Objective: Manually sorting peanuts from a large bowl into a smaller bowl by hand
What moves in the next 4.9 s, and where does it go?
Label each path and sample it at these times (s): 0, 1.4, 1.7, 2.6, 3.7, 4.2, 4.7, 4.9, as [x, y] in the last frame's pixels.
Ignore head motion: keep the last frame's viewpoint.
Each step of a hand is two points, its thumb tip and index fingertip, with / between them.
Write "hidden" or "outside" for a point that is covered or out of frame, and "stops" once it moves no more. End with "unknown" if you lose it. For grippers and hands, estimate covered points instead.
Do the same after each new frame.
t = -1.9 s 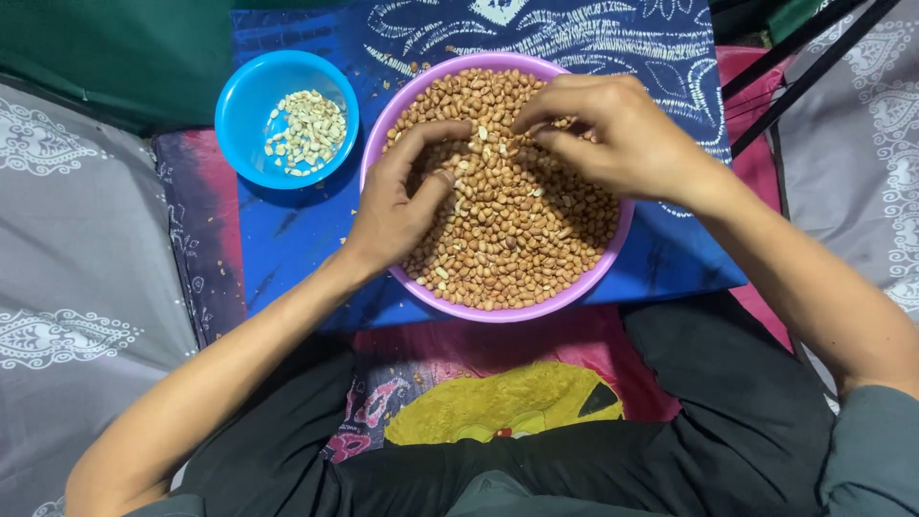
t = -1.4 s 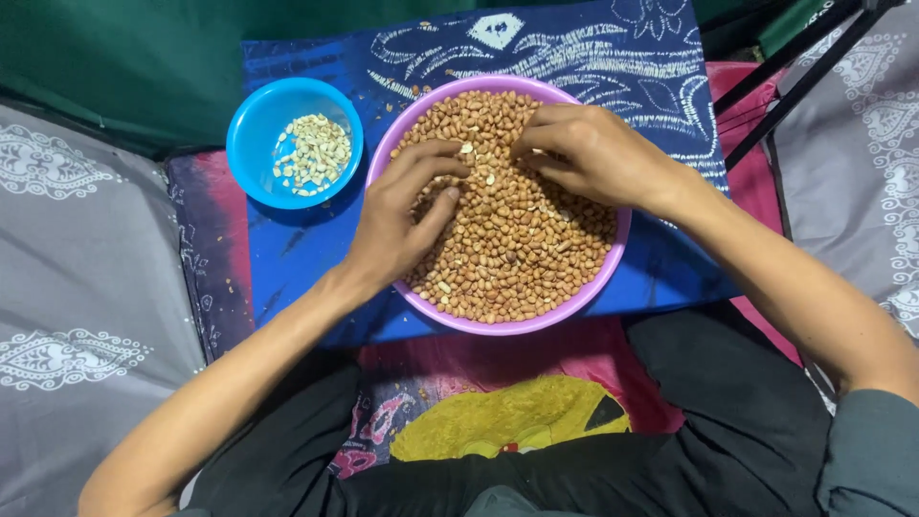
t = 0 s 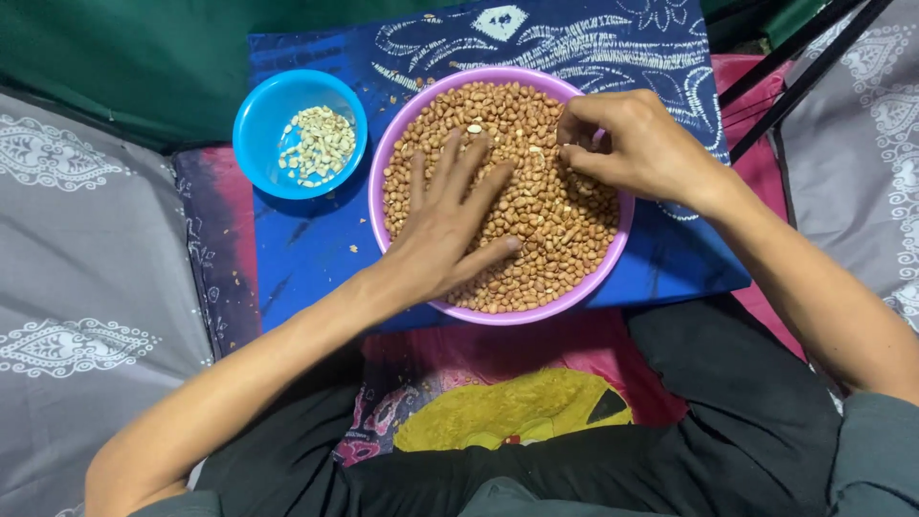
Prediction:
left hand: [518, 237]/[512, 158] [430, 224]/[430, 212] [450, 289]/[462, 260] [446, 279]/[446, 279] [498, 220]/[466, 132] [481, 175]/[481, 121] [450, 162]/[475, 142] [464, 170]/[471, 147]
right hand: [569, 154]/[572, 143] [543, 180]/[531, 176] [495, 246]/[480, 233] [560, 268]/[540, 275] [550, 159]/[545, 138] [524, 135]/[497, 148] [526, 161]/[501, 149] [558, 103]/[534, 90]

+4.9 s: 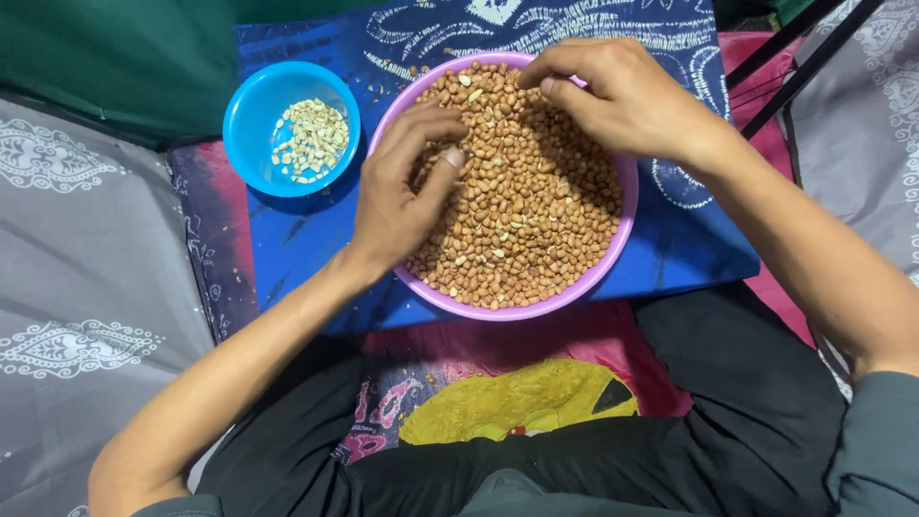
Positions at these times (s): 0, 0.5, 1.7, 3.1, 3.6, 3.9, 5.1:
left hand: [458, 159]/[465, 135] [487, 184]/[478, 127] [490, 208]/[492, 149] [456, 182]/[455, 121] [463, 192]/[452, 126] [453, 186]/[447, 125] [443, 182]/[448, 136]
right hand: [554, 88]/[529, 75] [522, 118]/[503, 133] [539, 177]/[521, 128] [520, 157]/[485, 154] [548, 126]/[524, 112] [485, 191]/[470, 177] [525, 136]/[525, 127]

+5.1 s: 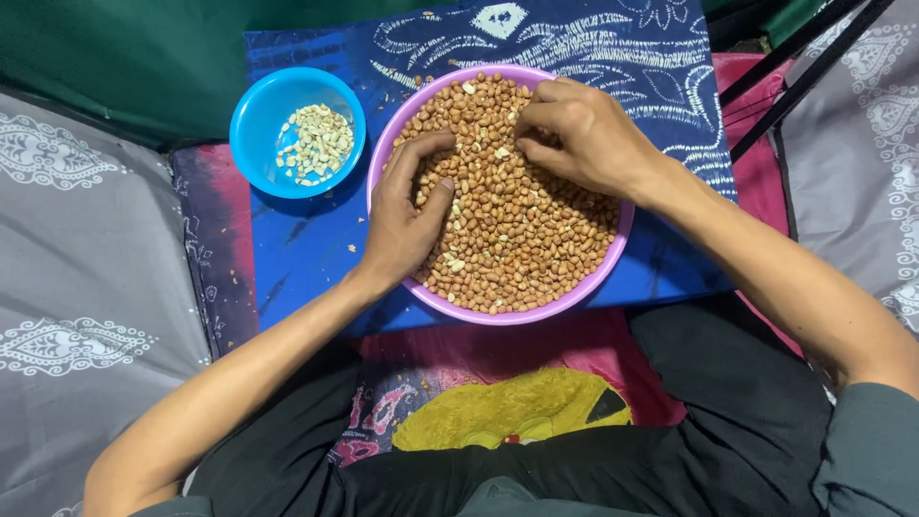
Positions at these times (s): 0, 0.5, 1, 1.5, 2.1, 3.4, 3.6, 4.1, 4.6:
brown peanuts: [500, 198] [500, 198] [510, 195] [487, 194] [524, 198] [516, 200] [508, 199] stops
left hand: [446, 187]/[451, 141] [457, 191]/[461, 146] [529, 215]/[505, 130] [589, 214]/[578, 150] [505, 219]/[507, 206] [513, 195]/[518, 167] [490, 151]/[508, 141] [456, 200]/[467, 176] [502, 200]/[459, 123]
right hand: [527, 143]/[527, 135] [543, 128]/[546, 128] [564, 106]/[566, 117] [570, 94]/[570, 102] [563, 100]/[567, 107] [569, 95]/[568, 102] [568, 96]/[568, 103] [566, 98]/[564, 104] [563, 111]/[562, 127]

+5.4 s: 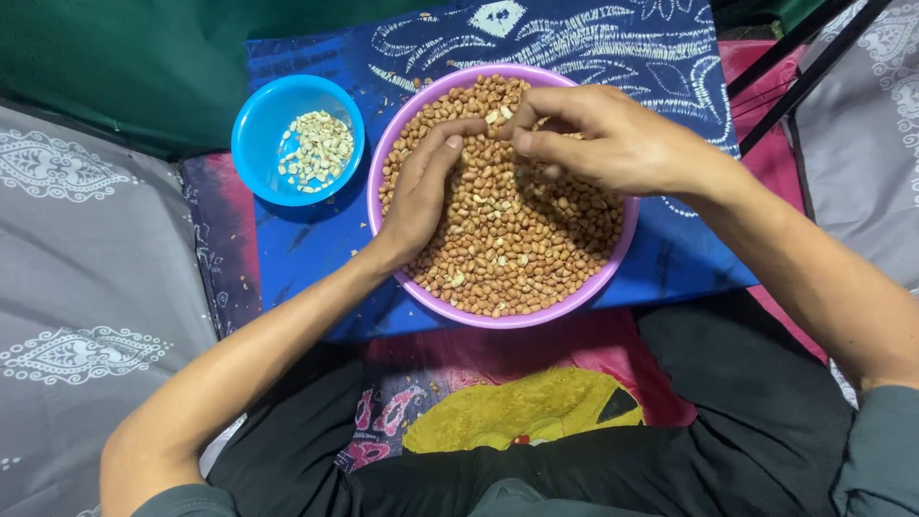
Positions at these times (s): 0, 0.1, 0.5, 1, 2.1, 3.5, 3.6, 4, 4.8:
left hand: [453, 146]/[481, 127] [459, 148]/[485, 135] [501, 213]/[490, 149] [516, 198]/[480, 117] [446, 198]/[464, 192] [500, 175]/[492, 140] [503, 171]/[495, 139] [423, 135]/[429, 124] [315, 156]/[317, 143]
right hand: [522, 143]/[522, 160] [546, 151]/[539, 154] [579, 123]/[582, 123] [522, 133]/[519, 146] [550, 98]/[549, 96] [508, 169]/[503, 159] [505, 168]/[500, 160] [523, 138]/[523, 132] [552, 100]/[548, 101]

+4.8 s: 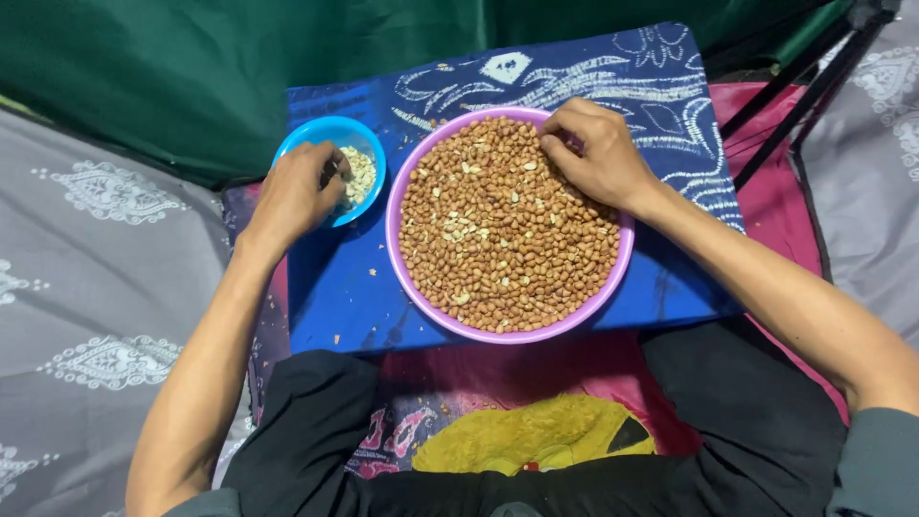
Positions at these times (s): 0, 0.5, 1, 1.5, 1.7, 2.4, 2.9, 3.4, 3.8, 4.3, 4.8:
pale split peanut: hidden hidden [529, 163] [529, 163] [522, 166] [493, 177] hidden hidden hidden hidden hidden
left hand: [335, 185]/[338, 173] [334, 204]/[349, 174] [312, 173]/[320, 149] [418, 203]/[422, 190] [434, 207]/[437, 191] [487, 190]/[489, 160] [478, 188]/[485, 168] [323, 154]/[326, 151] [324, 169]/[330, 159] [352, 184]/[359, 167] [496, 256]/[461, 171]
right hand: [548, 138]/[545, 139] [544, 134]/[542, 138] [548, 132]/[546, 133] [550, 145]/[538, 138] [531, 171]/[528, 165] [504, 183]/[496, 166] [524, 173]/[518, 149] [559, 142]/[554, 137] [556, 144]/[551, 138] [559, 151]/[555, 143] [535, 172]/[527, 192]

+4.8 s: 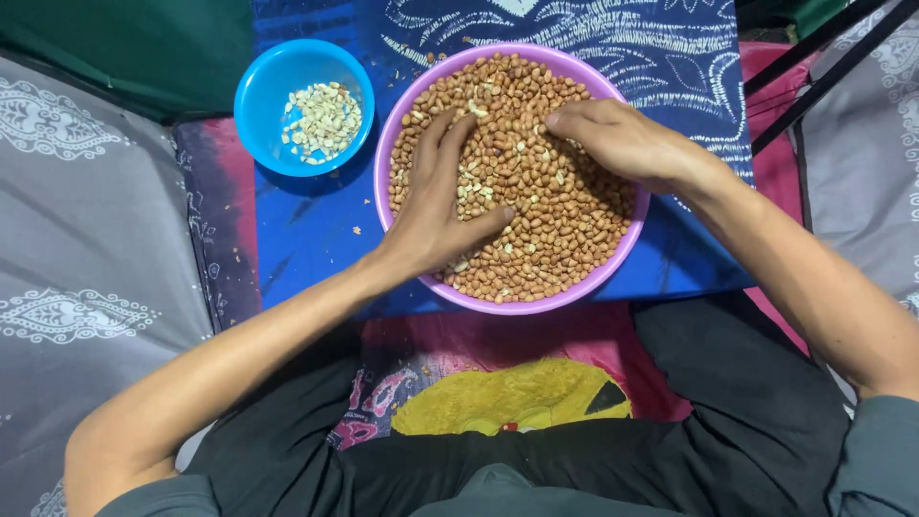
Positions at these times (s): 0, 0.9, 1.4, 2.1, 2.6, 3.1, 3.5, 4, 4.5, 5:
brown peanuts: [513, 180] [516, 186] [515, 186] [515, 186] [515, 186] [515, 186] [515, 186] [513, 186] [515, 189] [523, 197]
left hand: [508, 216]/[473, 115] [464, 190]/[484, 125] [457, 187]/[480, 164] [447, 209]/[465, 180] [452, 280]/[452, 267] [483, 193]/[483, 147] [464, 167]/[482, 153] [491, 162]/[487, 101] [470, 136]/[486, 107] [481, 121]/[489, 86]
right hand: [557, 121]/[544, 144] [530, 123]/[502, 128] [585, 143]/[560, 122] [579, 169]/[583, 159] [563, 208]/[565, 195] [530, 198]/[512, 165] [542, 192]/[536, 190] [520, 124]/[508, 134] [539, 133]/[506, 142] [528, 79]/[511, 66]

